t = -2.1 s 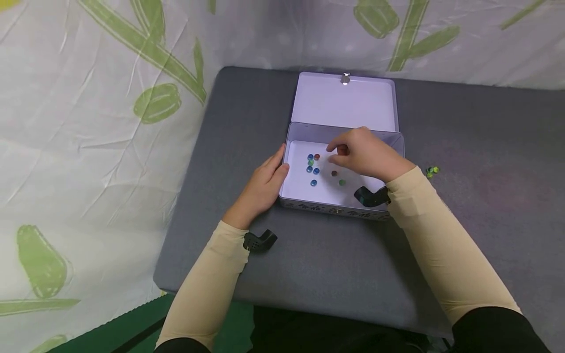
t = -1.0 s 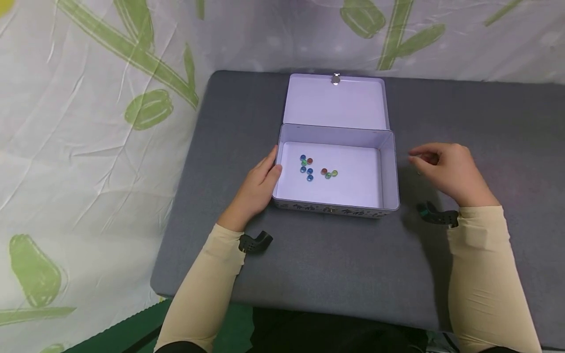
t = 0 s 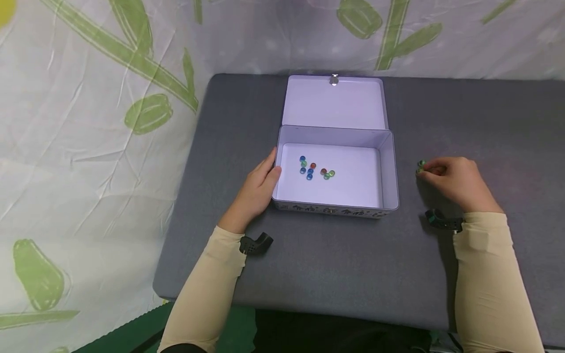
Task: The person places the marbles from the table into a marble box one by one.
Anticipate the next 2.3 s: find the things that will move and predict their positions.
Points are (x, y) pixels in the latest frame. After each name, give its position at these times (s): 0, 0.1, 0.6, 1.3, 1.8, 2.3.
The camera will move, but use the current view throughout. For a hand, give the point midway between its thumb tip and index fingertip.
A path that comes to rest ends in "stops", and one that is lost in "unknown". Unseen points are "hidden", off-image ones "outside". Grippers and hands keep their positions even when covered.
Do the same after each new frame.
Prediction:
yellow-green glass marble: (419, 172) (418, 172) (415, 171) (398, 150) (367, 142) (338, 147)
right hand: (413, 172) (412, 172) (410, 171) (393, 153) (362, 145) (334, 151)

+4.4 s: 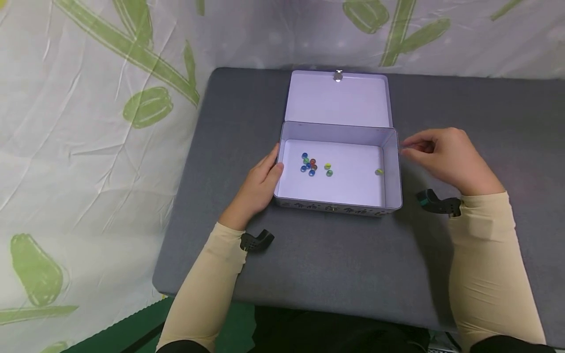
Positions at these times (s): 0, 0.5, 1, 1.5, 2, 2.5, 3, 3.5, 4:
yellow-green glass marble: hidden (430, 165) (430, 163) (429, 164) (429, 161) (419, 147) (400, 133) (379, 130) (351, 139)
right hand: (398, 151) (420, 155) (426, 164) (424, 167) (422, 163) (412, 150) (395, 137) (374, 135) (345, 143)

